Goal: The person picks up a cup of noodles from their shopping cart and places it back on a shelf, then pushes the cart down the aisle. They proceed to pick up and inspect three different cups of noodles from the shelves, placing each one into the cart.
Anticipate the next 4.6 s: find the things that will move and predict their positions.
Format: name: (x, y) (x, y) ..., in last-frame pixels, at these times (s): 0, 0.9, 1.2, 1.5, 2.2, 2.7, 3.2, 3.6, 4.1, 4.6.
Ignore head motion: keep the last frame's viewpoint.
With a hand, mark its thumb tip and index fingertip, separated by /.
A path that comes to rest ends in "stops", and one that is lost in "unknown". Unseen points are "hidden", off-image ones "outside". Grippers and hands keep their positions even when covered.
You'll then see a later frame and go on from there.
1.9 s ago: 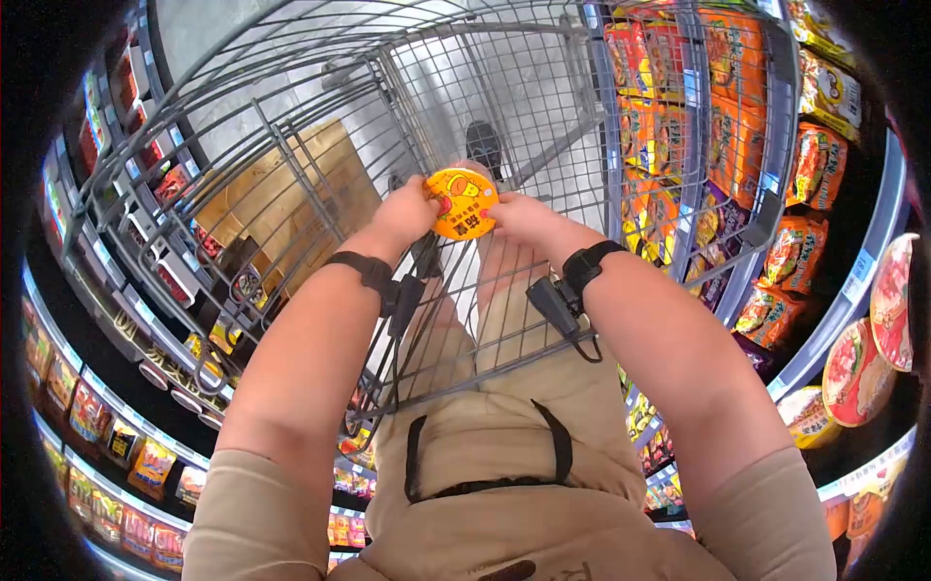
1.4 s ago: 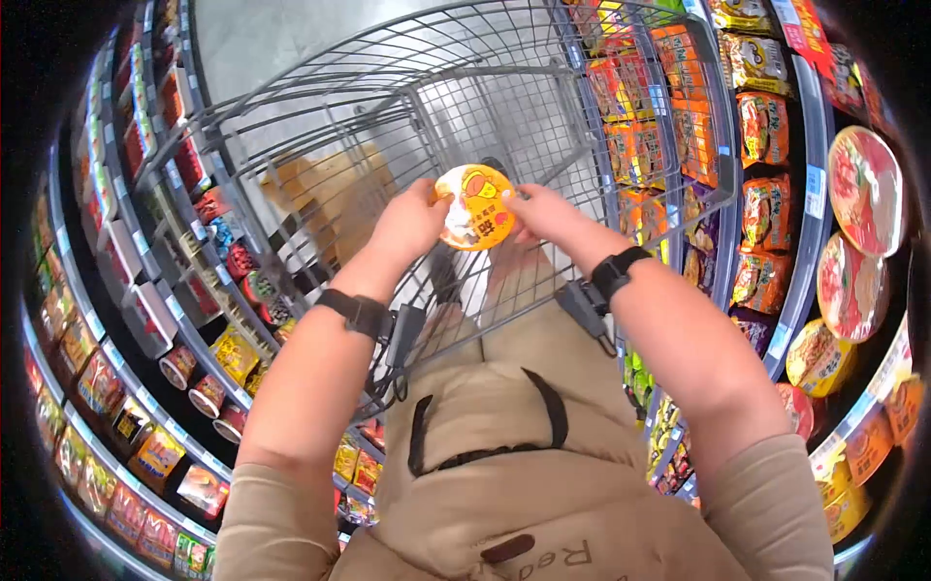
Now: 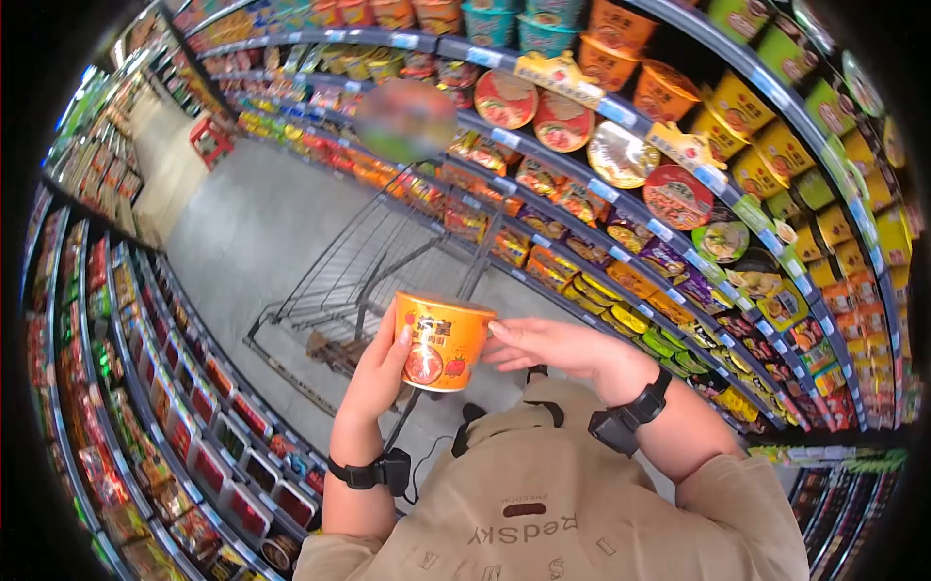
orange noodle cup: (441, 341) (701, 146) (705, 108) (698, 76) (681, 71) (683, 76) (681, 64) stops
left hand: (407, 332)/(401, 296) (698, 192)/(676, 132) (710, 157)/(679, 102) (699, 117)/(659, 63) (678, 96)/(654, 58) (678, 80)/(664, 57) (658, 84)/(653, 41) (527, 108)/(519, 95) (319, 348)/(306, 346) (298, 386)/(276, 391)
right hand: (495, 321)/(475, 337) (746, 191)/(724, 151) (755, 171)/(737, 132) (747, 130)/(735, 98) (723, 104)/(725, 89) (713, 96)/(711, 80) (738, 139)/(728, 111) (720, 166)/(696, 160) (587, 180)/(575, 186) (494, 200)/(502, 192)

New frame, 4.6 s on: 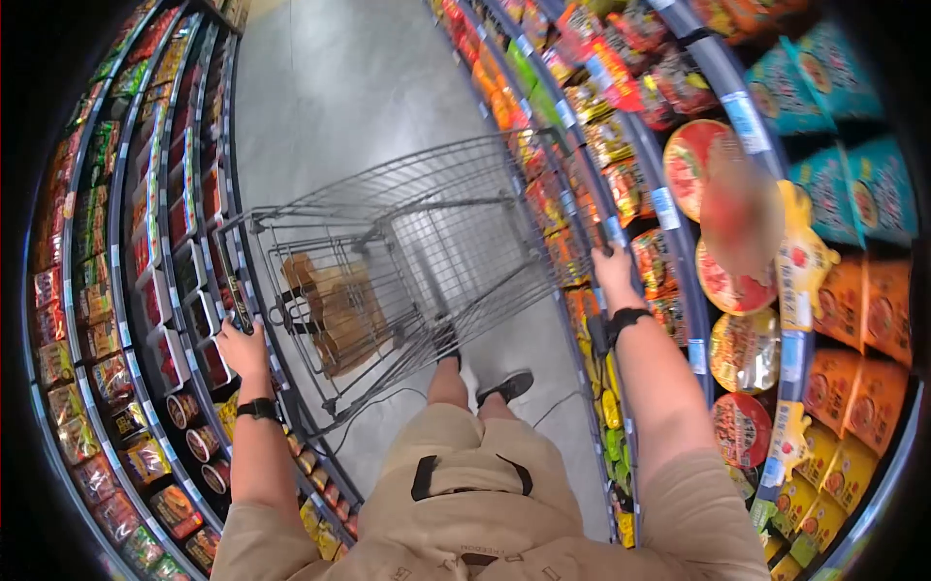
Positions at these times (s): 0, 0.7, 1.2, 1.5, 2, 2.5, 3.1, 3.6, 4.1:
gray wire shopping cart: (415, 276) (365, 220) (323, 148) (315, 89) (311, 22) outside outside outside outside
left hand: (249, 324)/(225, 318) (213, 265)/(214, 277) (194, 220)/(193, 232) (200, 155)/(197, 166) (204, 85)/(201, 91) (221, 24)/(218, 30) outside outside outside
right hand: (593, 250)/(609, 245) (543, 198)/(552, 196) (486, 102)/(496, 103) (469, 51)/(478, 53) outside outside outside outside outside

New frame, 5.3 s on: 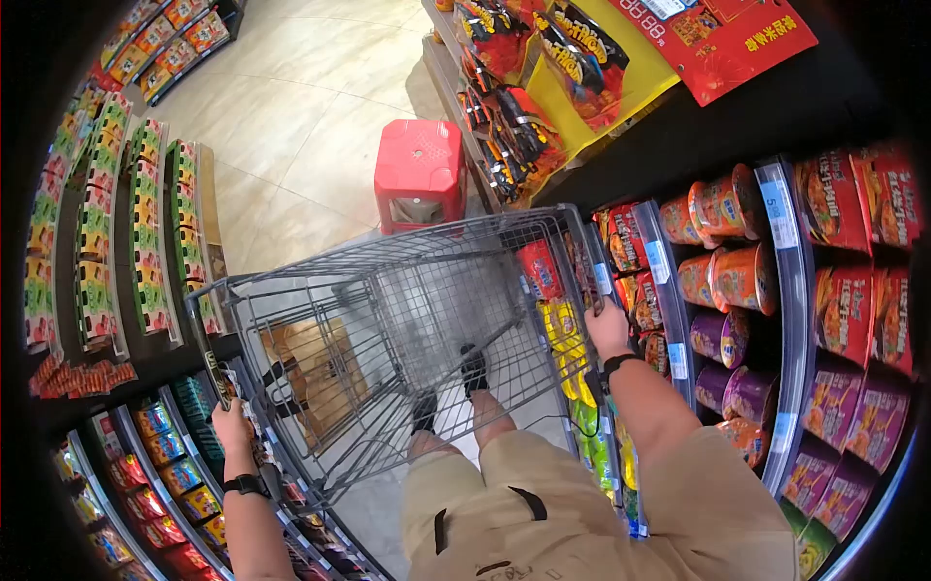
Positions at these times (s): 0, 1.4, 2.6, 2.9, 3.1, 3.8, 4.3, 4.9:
gray wire shopping cart: (412, 341) (401, 314) (392, 341) stops
purple noodle cup: (882, 417) (882, 417) (882, 417) (882, 417) (882, 417) (875, 455) (797, 542) outside
left hand: (235, 401)/(239, 406) (223, 392)/(207, 382) (769, 509)/(810, 482) (845, 470)/(880, 428) (859, 443)/(894, 396) (845, 470)/(889, 418) outside/(785, 557) outside
right hand: (590, 310)/(598, 307) (658, 543)/(660, 533) (764, 579)/(798, 544) (801, 550)/(838, 515) (823, 527)/(850, 498) (816, 543)/(836, 530) outside/(802, 533) outside/(709, 554)

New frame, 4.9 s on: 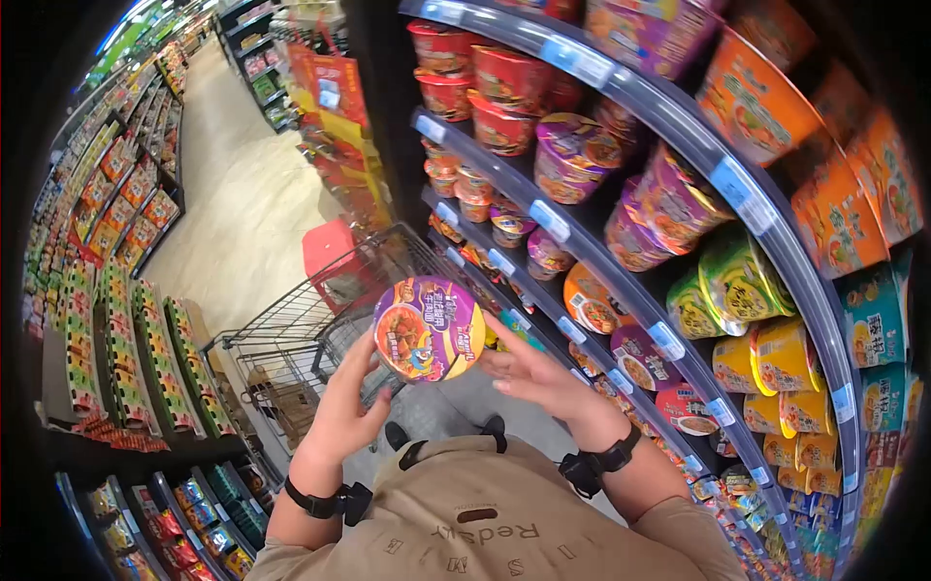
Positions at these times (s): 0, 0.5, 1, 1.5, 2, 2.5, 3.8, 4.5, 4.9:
purple noodle cup: (429, 330) (277, 367) (269, 379) (337, 373) (368, 386) stops
left hand: (382, 391)/(377, 326) (268, 423)/(253, 377) (256, 413)/(259, 387) (319, 380)/(329, 381) (364, 398)/(371, 403) (362, 397)/(360, 401) (265, 407)/(264, 394) (310, 382)/(311, 359) (427, 368)/(429, 335)
right hand: (496, 386)/(485, 316) (317, 388)/(314, 345) (289, 387)/(294, 360) (348, 369)/(355, 367) (376, 388)/(385, 381) (371, 380)/(378, 376) (401, 332)/(401, 336) (539, 401)/(531, 393) (629, 448)/(622, 434)

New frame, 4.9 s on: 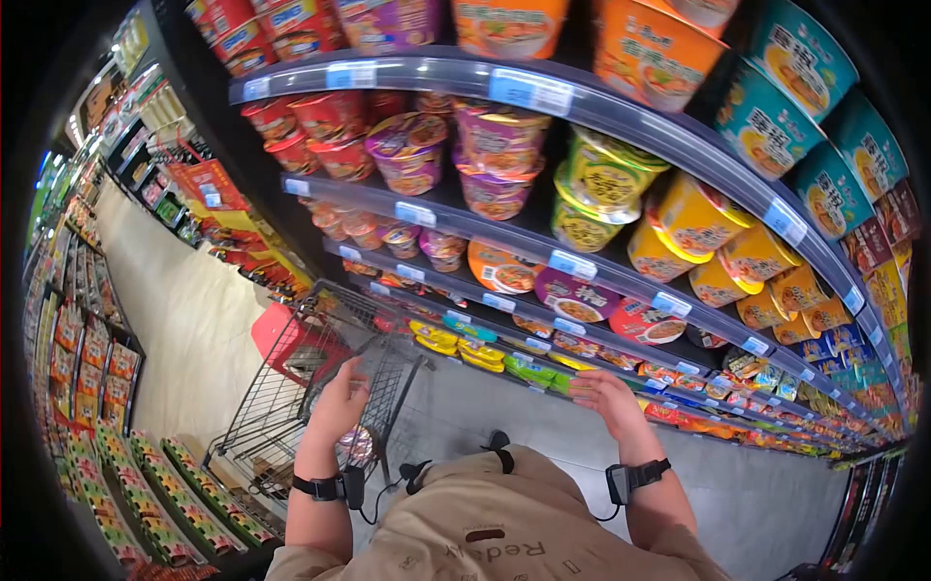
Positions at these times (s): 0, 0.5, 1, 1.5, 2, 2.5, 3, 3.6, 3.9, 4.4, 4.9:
purple noodle cup: (499, 137) (499, 137) (499, 137) (499, 137) (488, 143) (498, 168) (470, 298) (342, 398) (259, 451) (232, 486) (273, 481)
left hand: (366, 389)/(358, 360) (417, 345)/(414, 313) (411, 207)/(419, 177) (440, 153)/(444, 127) (448, 159)/(453, 121) (438, 220)/(426, 166) (425, 369)/(390, 306) (324, 454)/(287, 414) (262, 501)/(230, 469) (245, 526)/(220, 492) (277, 504)/(269, 485)
right hand: (594, 382)/(581, 373) (615, 361)/(601, 343) (577, 278)/(560, 233) (531, 213)/(526, 163) (531, 201)/(518, 162) (575, 297)/(541, 239) (584, 398)/(544, 330) (458, 440)/(407, 359) (343, 470)/(304, 407) (265, 494)/(249, 460) (280, 472)/(285, 460)

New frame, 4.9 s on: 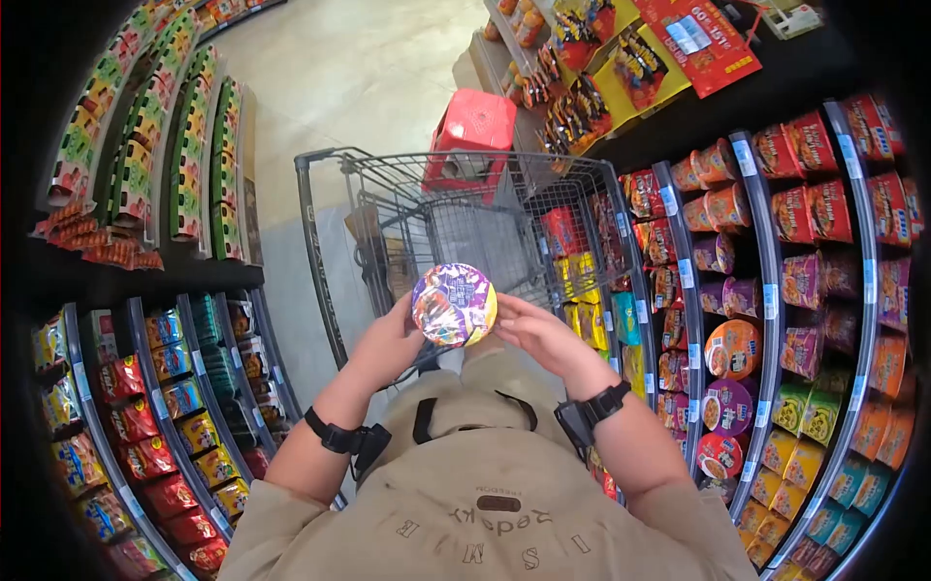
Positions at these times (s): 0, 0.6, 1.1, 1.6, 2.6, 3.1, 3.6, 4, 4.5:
purple noodle cup: (454, 305) (459, 288) (467, 293) (465, 290) (472, 286) (472, 286) (472, 286) (472, 286) hidden
left hand: (422, 330)/(420, 290) (445, 302)/(432, 297) (455, 305)/(442, 307) (455, 299)/(441, 297) (393, 328)/(392, 303) (442, 341)/(445, 315) (597, 386)/(601, 359) (677, 428)/(688, 407) (735, 427)/(748, 415)
right hand: (506, 321)/(489, 294) (483, 289)/(475, 288) (483, 292)/(479, 291) (483, 290)/(477, 288) (593, 307)/(578, 300) (620, 401)/(611, 389) (647, 476)/(643, 465) (659, 516)/(658, 505) (722, 509)/(723, 494)

